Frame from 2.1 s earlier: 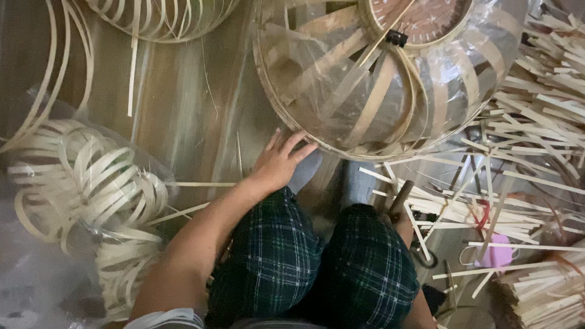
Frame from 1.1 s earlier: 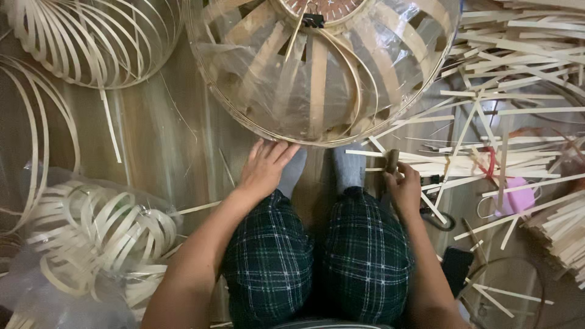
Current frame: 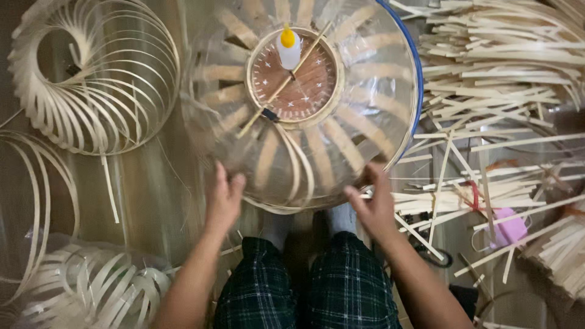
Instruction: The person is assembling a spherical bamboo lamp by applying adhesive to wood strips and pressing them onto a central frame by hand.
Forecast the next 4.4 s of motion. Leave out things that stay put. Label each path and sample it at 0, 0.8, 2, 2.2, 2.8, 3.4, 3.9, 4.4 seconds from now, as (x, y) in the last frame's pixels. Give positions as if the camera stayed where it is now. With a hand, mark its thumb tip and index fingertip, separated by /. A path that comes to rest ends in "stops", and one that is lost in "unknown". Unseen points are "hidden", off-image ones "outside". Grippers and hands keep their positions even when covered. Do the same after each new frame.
round plastic-covered bamboo lamp frame: (300, 91) (296, 105) stops
thin bamboo strip: hidden hidden (398, 226) (401, 246) (322, 236) (317, 220) (321, 221) (335, 174)
thin bamboo strip: hidden hidden hidden hidden hidden hidden (332, 200) (343, 169)
left hand: (238, 179)/(216, 167) (202, 186)/(176, 168) (204, 191)/(199, 179) (291, 218)/(301, 201) (315, 227)/(326, 222) (267, 208)/(273, 194) (287, 216)/(284, 209) (304, 206)/(291, 169)
right hand: (345, 190)/(359, 166) (394, 216)/(396, 207) (408, 227)/(406, 216) (393, 236)/(397, 229) (415, 238)/(438, 219) (347, 244)/(343, 228) (348, 233)/(341, 224) (364, 202)/(367, 196)

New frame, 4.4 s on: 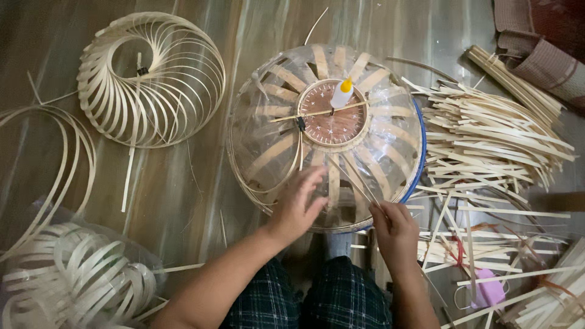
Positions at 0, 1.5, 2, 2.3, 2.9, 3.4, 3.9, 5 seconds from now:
thin bamboo strip: (353, 183) (349, 173) (355, 185) (343, 182) (345, 188) (352, 181) (353, 181) (360, 199)
thin bamboo strip: (360, 180) (347, 161) (355, 164) (353, 173) (350, 190) (347, 204) (346, 203) (377, 173)
left hand: (329, 200)/(327, 167) (343, 197)/(340, 161) (340, 194)/(335, 156) (331, 181)/(326, 160) (317, 171)/(315, 167) (334, 187)/(331, 156) (338, 188)/(334, 155) (345, 193)/(333, 156)
right hand: (374, 208)/(377, 204) (363, 192)/(363, 182) (366, 191)/(367, 192) (360, 207)/(360, 199) (411, 227)/(409, 211) (367, 209)/(363, 187) (364, 205)/(360, 184) (404, 191)/(398, 181)

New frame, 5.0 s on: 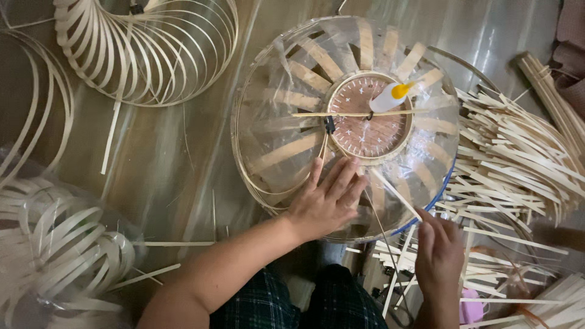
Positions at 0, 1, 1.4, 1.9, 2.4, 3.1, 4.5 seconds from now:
white glue bottle with yellow nozzle: (390, 97) (390, 97) (390, 97) (390, 97) (390, 97) (390, 97) (365, 186)
thin bamboo strip: (398, 196) (399, 195) (392, 189) (390, 189) (389, 187) (394, 191) hidden
right hand: (424, 223)/(420, 211) (406, 207)/(402, 193) (400, 203)/(397, 189) (399, 203)/(395, 187) (398, 202)/(394, 187) (402, 172)/(416, 148) (356, 189)/(378, 170)

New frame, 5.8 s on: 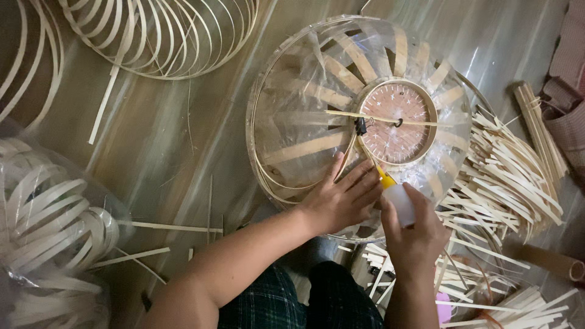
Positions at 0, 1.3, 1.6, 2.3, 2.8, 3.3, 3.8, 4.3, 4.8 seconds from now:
white glue bottle with yellow nozzle: (397, 199) (427, 109) stops
thin bamboo strip: hidden (395, 243) (394, 242) (402, 254) (398, 233) (397, 225) (396, 232) (395, 239) (388, 238)
thin bamboo strip: hidden (453, 217) (465, 223) (470, 249) hidden hidden hidden hidden (420, 217)
black binder clip: hidden hidden hidden (479, 297) (392, 165) (381, 158) (368, 153) (375, 155) (375, 155)
left hand: (374, 213)/(380, 183) (362, 218)/(379, 189) (362, 212)/(377, 184) (367, 218)/(387, 190) (369, 220)/(387, 185) (376, 217)/(391, 183) (372, 214)/(391, 182) (380, 214)/(392, 181) (371, 207)/(385, 189)
right hand: (383, 199)/(408, 185) (508, 221)/(522, 209) (395, 272)/(394, 267) (475, 297)/(479, 291) (388, 165)/(399, 147) (391, 162)/(400, 154) (373, 153)/(386, 151) (397, 205)/(409, 187) outside/(388, 312)

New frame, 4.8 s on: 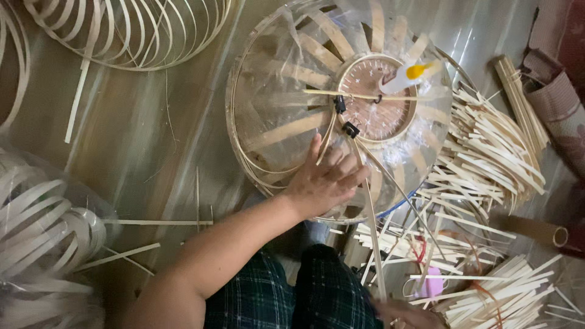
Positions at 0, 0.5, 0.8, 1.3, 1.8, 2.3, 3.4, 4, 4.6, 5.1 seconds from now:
thin bamboo strip: (372, 219) (364, 206) (374, 195) (376, 195) (378, 183) (372, 180) (373, 185) (366, 191) (356, 187) (357, 186)
thin bamboo strip: (402, 194) (402, 194) (402, 194) (402, 194) (402, 194) (402, 194) (402, 194) (402, 194) (402, 194) (402, 228)
left hand: (353, 188)/(365, 168) (338, 194)/(351, 173) (242, 180)/(236, 169) (268, 179)/(264, 164) (283, 183)/(279, 170) (281, 182)/(278, 169) (274, 171)/(277, 165) (271, 171)/(274, 167) (269, 170)/(274, 171) (273, 208)/(289, 193)
right hand: (379, 326)/(374, 292) (310, 300)/(318, 284) (299, 232)/(295, 220) (297, 215)/(289, 202) (302, 206)/(295, 192) (297, 204)/(291, 189) (292, 205)/(289, 191) (295, 210)/(292, 193) (429, 231)/(463, 220) outside/(384, 298)

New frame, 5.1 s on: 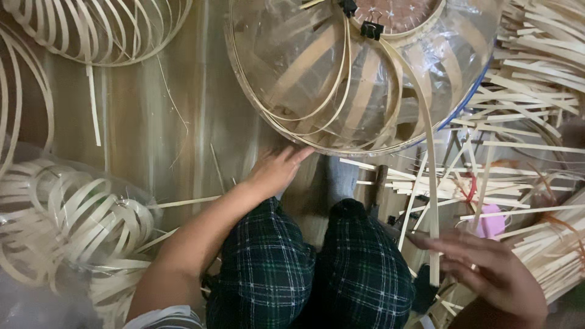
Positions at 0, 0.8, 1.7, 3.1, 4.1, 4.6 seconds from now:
round plastic-covered bamboo lamp frame: (364, 41) (364, 41) (364, 41) (369, 32) (315, 18) (302, 18)
thin bamboo strip: (430, 146) (412, 104) (404, 109) (476, 116) stops
left hand: (297, 164)/(311, 146) (290, 160)/(303, 144) (292, 159)/(309, 142) (290, 161)/(308, 136) (221, 105)/(220, 73) (231, 151)/(220, 131)
right hand: (443, 265)/(428, 234) (343, 161)/(332, 146) (332, 162)/(325, 146) (436, 112)/(459, 95) (360, 178)/(364, 144) (410, 184)/(414, 180)

